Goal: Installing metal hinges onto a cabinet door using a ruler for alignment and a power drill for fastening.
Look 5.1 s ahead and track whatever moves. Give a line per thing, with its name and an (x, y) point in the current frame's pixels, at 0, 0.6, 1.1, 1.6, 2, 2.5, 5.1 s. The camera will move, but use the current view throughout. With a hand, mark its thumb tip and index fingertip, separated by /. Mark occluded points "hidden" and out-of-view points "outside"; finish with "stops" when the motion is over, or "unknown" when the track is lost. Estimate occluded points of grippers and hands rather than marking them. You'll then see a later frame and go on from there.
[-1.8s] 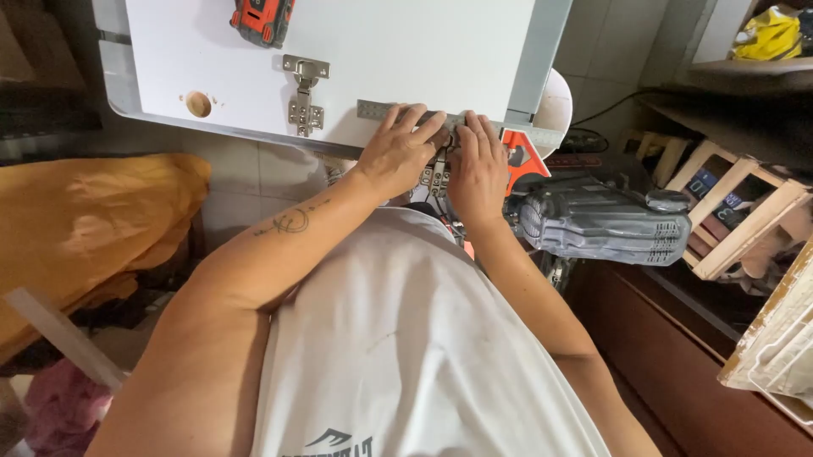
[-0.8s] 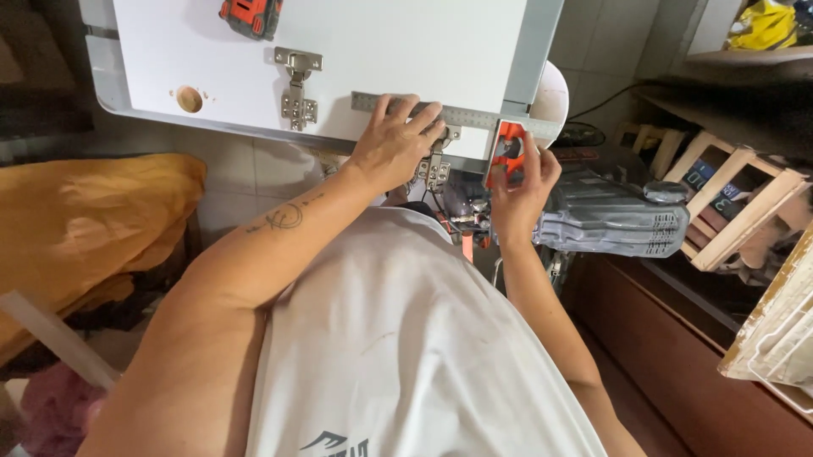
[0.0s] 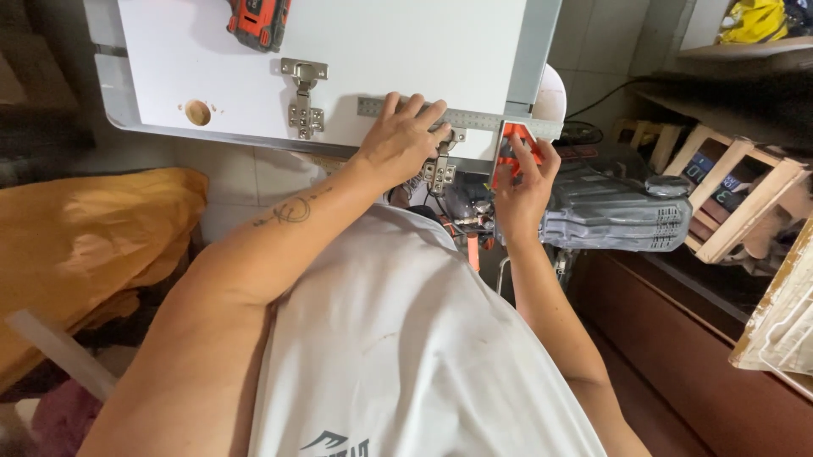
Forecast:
orange and black cordless drill: (258, 20) (258, 20) (258, 20) (258, 20) (258, 20) (258, 20) (344, 162)
left hand: (432, 149)/(443, 130) (438, 132)/(443, 133) (435, 131)/(444, 132) (435, 132)/(444, 132) (431, 132)/(447, 131) (432, 134)/(443, 121) (359, 189)/(335, 174)
right hand: (505, 165)/(514, 139) (504, 167)/(515, 137) (496, 171)/(501, 156) (446, 154)/(450, 132) (439, 159)/(448, 130) (440, 165)/(450, 131) (454, 121)/(435, 115)

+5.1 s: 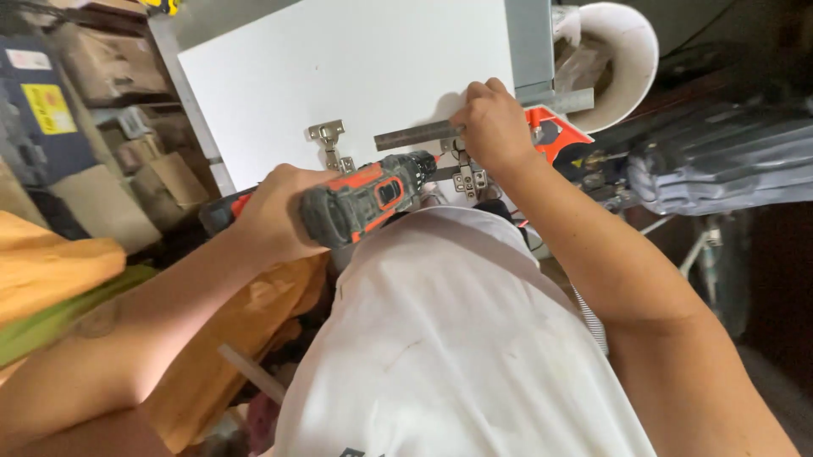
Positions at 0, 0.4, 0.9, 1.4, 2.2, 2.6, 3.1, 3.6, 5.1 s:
orange and black cordless drill: (343, 206) (373, 203) (379, 199) (379, 199) (380, 194) (389, 182) (394, 184) (387, 187) (385, 194)
left hand: (347, 229)/(317, 224) (366, 224)/(363, 218) (369, 220)/(371, 212) (367, 223)/(374, 211) (369, 218)/(374, 208) (383, 208)/(386, 197) (389, 208)/(384, 201) (386, 211)/(377, 202) (388, 220)/(373, 216)

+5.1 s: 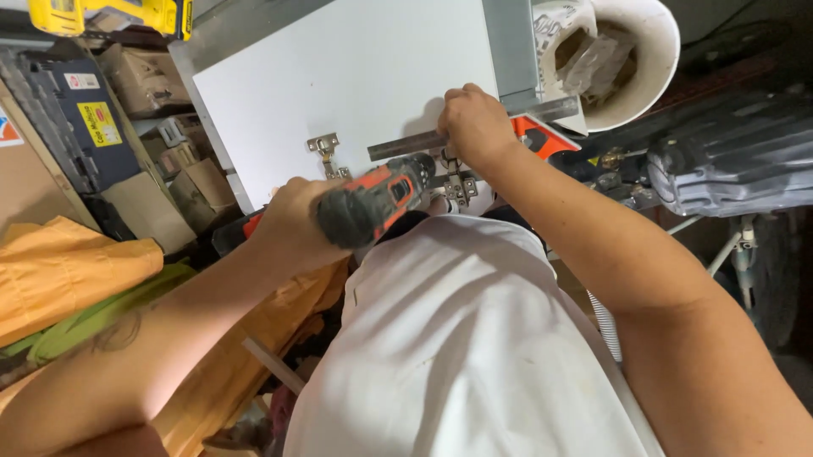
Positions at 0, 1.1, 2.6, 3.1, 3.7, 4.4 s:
orange and black cordless drill: (356, 206) (388, 201) (389, 199) (389, 196) (286, 154) (259, 80)
metal cabinet hinge: (453, 173) (459, 179) (464, 182) (468, 183) (457, 172) (454, 168)
left hand: (360, 230)/(345, 226) (387, 224)/(370, 216) (377, 223)/(380, 209) (380, 222)/(385, 210) (286, 186)/(281, 152) (258, 87)/(239, 50)

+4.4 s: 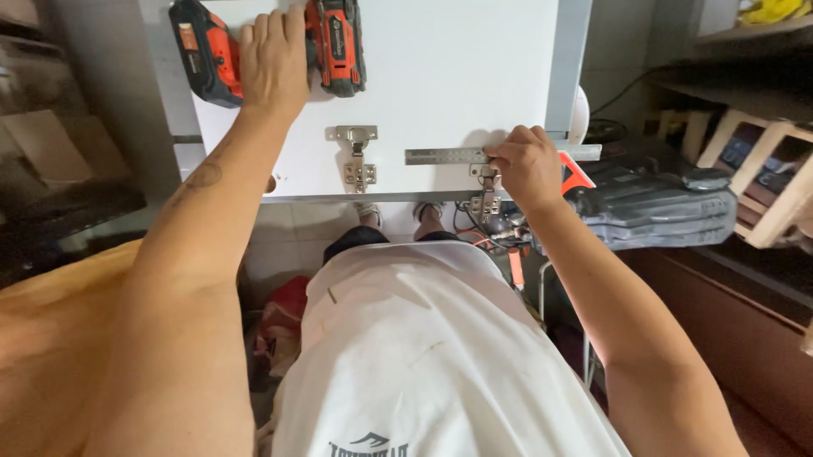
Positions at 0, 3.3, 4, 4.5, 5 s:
right hand: (498, 152)/(488, 148) (484, 168)/(483, 160) (491, 163)/(487, 153) (499, 158)/(495, 151) (490, 152)/(487, 146)

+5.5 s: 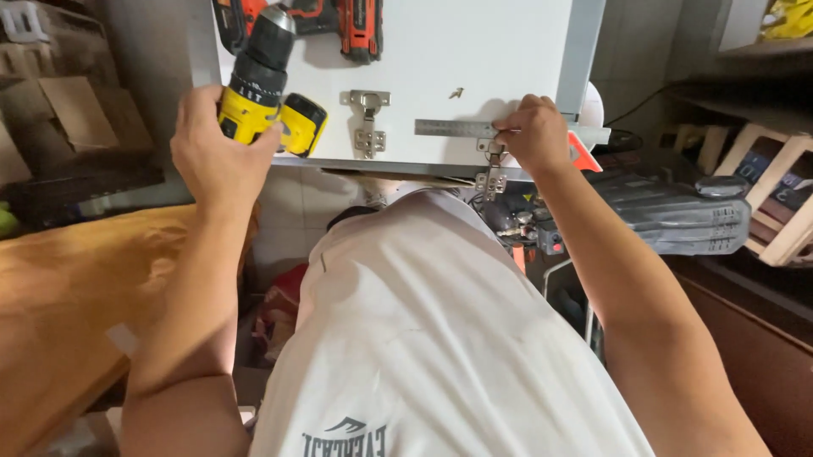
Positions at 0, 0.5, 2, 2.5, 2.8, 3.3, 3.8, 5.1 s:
yellow cordless drill: (260, 99) (266, 97) (267, 116) (267, 116) (267, 116) (267, 116) (267, 116) (290, 149)
small screw: (460, 93) (460, 93) hidden outside outside outside outside outside
left hand: (273, 125)/(227, 99) (284, 121)/(228, 95) outside outside outside outside (226, 7)/outside (329, 161)/(321, 160)

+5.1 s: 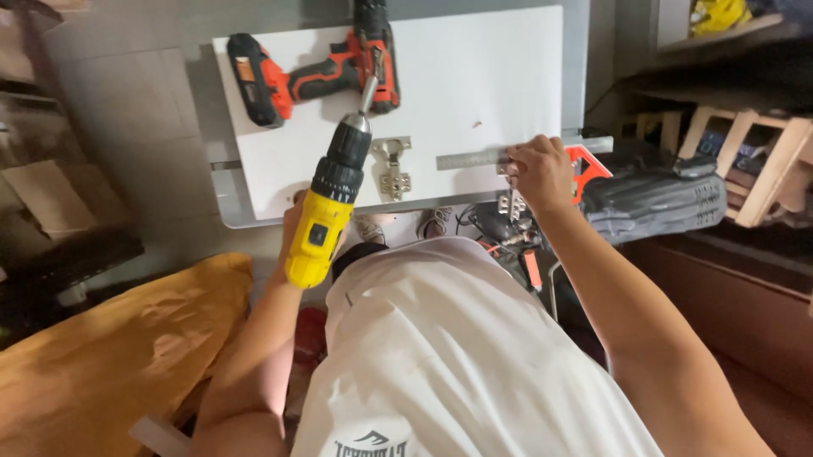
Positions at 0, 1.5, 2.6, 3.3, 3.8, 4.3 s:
yellow cordless drill: (328, 206) (432, 223) (452, 104) (468, 105) stops
small screw: (377, 55) (445, 77) hidden hidden hidden hidden
left hand: (366, 211)/(352, 210) (427, 210)/(435, 216) (460, 115)/(449, 92) (473, 200)/(473, 204) (507, 175)/(511, 169) (505, 165)/(510, 168)
right hand: (517, 159)/(511, 154) (516, 157)/(512, 158) (539, 157)/(521, 157) (513, 163)/(511, 156) (519, 159)/(514, 157) (518, 158)/(513, 156)

